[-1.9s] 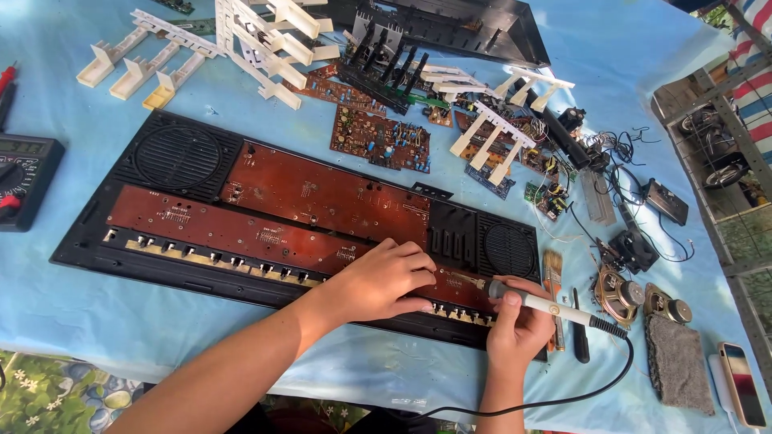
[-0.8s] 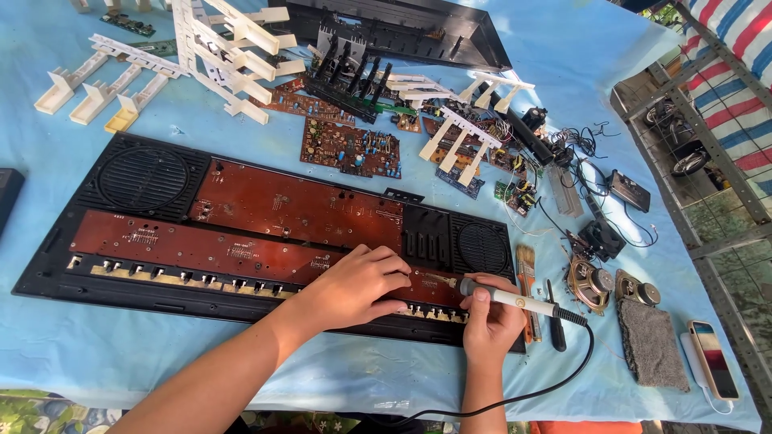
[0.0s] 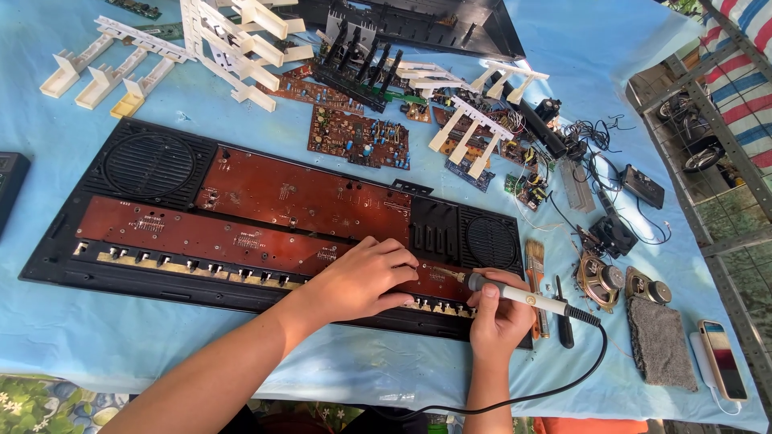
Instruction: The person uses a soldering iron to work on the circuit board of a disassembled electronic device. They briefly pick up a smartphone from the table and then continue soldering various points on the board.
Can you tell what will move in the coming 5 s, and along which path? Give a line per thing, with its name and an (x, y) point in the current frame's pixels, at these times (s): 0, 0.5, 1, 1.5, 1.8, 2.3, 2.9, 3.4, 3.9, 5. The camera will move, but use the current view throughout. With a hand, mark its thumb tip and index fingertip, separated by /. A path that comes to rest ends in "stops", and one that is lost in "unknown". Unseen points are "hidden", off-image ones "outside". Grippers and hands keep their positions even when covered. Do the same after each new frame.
white and grey soldering iron with black cord: (520, 295) (519, 296) (510, 300) (485, 299) (485, 300) (516, 304) (542, 308) (525, 305) (518, 302) (476, 302)
left hand: (410, 300)/(412, 280) (411, 299)/(414, 277) (386, 252)/(409, 236) (383, 250)/(408, 234) (383, 250)/(408, 235) (382, 248)/(406, 235) (383, 249)/(407, 235) (383, 250)/(407, 236) (384, 251)/(409, 236) (382, 243)/(405, 231)
right hand: (491, 284)/(489, 278) (492, 284)/(487, 279) (482, 288)/(480, 281) (450, 286)/(451, 278) (450, 286)/(452, 278) (494, 292)/(488, 289) (524, 297)/(511, 294) (506, 295)/(496, 291) (495, 292)/(488, 286) (443, 296)/(445, 286)

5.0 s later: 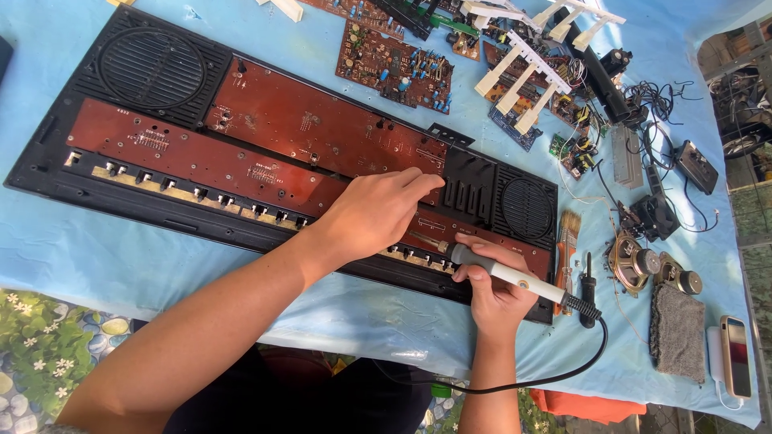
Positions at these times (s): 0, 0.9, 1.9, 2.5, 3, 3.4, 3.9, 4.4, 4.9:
white and grey soldering iron with black cord: (509, 275) (509, 274) (465, 194) (473, 211) (441, 209) (446, 212) (454, 208) (471, 205) (461, 203)
left hand: (411, 195)/(438, 185) (410, 199)/(437, 187) (400, 260)/(420, 228) (219, 345)/(257, 332) (183, 366)/(209, 334) (203, 311)/(204, 287) (242, 299)/(238, 299) (236, 305)/(226, 304) (236, 303)/(223, 303)
right hand: (472, 264)/(475, 252) (475, 261)/(476, 249) (430, 195)/(426, 197) (430, 214)/(420, 210) (403, 214)/(397, 218) (408, 220)/(404, 211) (409, 217)/(404, 204) (432, 209)/(431, 192) (420, 206)/(420, 191)

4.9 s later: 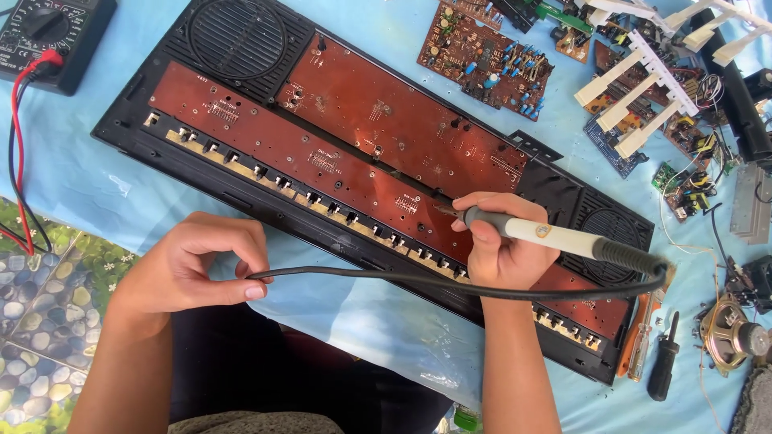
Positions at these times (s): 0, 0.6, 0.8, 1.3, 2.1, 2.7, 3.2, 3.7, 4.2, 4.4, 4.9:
white and grey soldering iron with black cord: (534, 233) (532, 228) (528, 237) (526, 239) (491, 241) (488, 234) (459, 242) (450, 239) (417, 244) (410, 243) (405, 248)
right hand: (484, 227)/(487, 207) (483, 223)/(481, 205) (476, 230)/(476, 209) (472, 233)/(471, 210) (441, 239)/(434, 212) (442, 226)/(436, 201) (409, 233)/(405, 205) (395, 228)/(389, 207) (376, 228)/(365, 204) (369, 230)/(357, 207) (361, 238)/(351, 213)

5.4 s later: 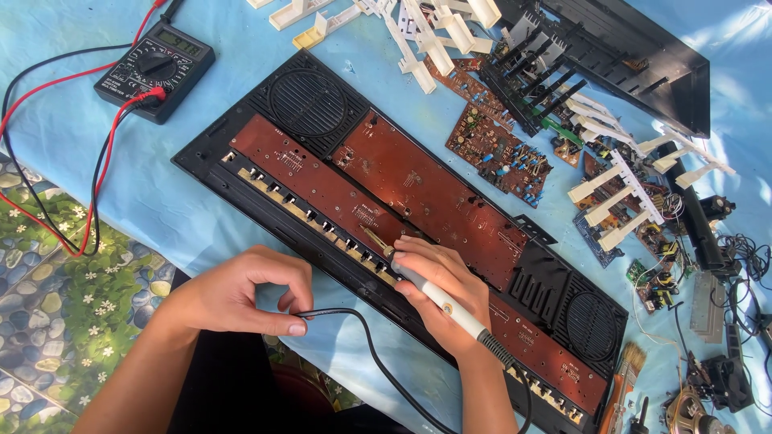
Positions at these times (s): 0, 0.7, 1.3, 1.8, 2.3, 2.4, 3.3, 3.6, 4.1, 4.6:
white and grey soldering iron with black cord: (437, 295) (446, 271) (448, 262) (445, 273) (429, 267) (429, 265) (431, 273) (427, 273) (425, 186) (410, 153)
left hand: (310, 328)/(307, 319) (308, 329)/(296, 325) (309, 328)/(299, 324) (305, 335)/(298, 325) (303, 335)/(296, 325) (303, 335)/(296, 325) (301, 334)/(296, 323) (302, 334)/(295, 323) (306, 317)/(294, 319) (311, 288)/(301, 302)
right hand: (397, 280)/(395, 257) (406, 261)/(417, 244) (423, 263)/(424, 239) (421, 265)/(434, 245) (406, 260)/(416, 240) (406, 260)/(416, 240) (408, 269)/(419, 248) (407, 267)/(416, 248) (396, 181)/(397, 184) (392, 137)/(387, 150)

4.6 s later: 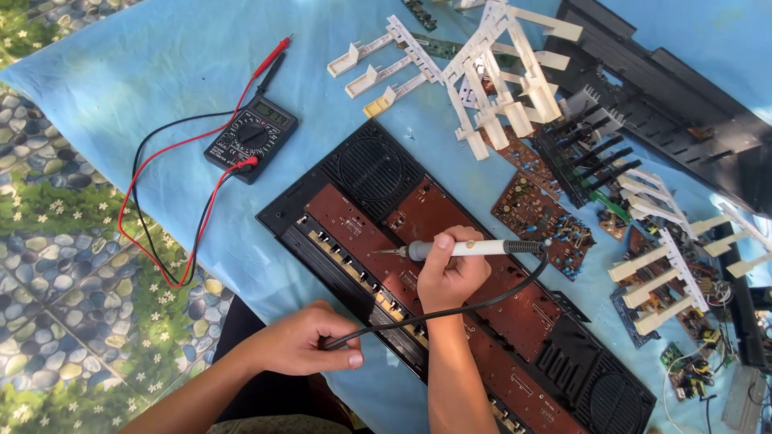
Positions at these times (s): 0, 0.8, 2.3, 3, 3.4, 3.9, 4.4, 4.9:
white and grey soldering iron with black cord: (461, 248) (456, 248) (442, 243) (411, 243) (386, 244) (432, 239) (419, 239) (441, 246)
right hand: (447, 236)/(440, 239) (442, 236)/(436, 239) (423, 234)/(421, 230) (390, 239)/(392, 224) (361, 240)/(365, 225) (413, 233)/(414, 218) (400, 232)/(399, 224) (426, 235)/(421, 232)

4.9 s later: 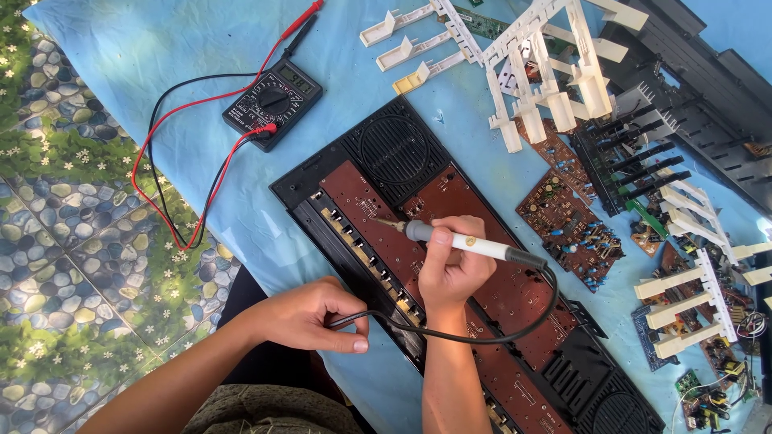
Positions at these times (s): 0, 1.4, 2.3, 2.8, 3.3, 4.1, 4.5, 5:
white and grey soldering iron with black cord: (461, 241) (503, 255) (509, 238) (511, 247) (542, 266) (536, 278) (547, 271) (545, 270)
right hand: (446, 228)/(440, 223) (486, 229)/(478, 251) (482, 234)/(488, 254) (486, 248)/(489, 273) (517, 270)/(524, 294) (513, 281)/(518, 304) (522, 276)/(530, 297) (520, 274)/(525, 293)

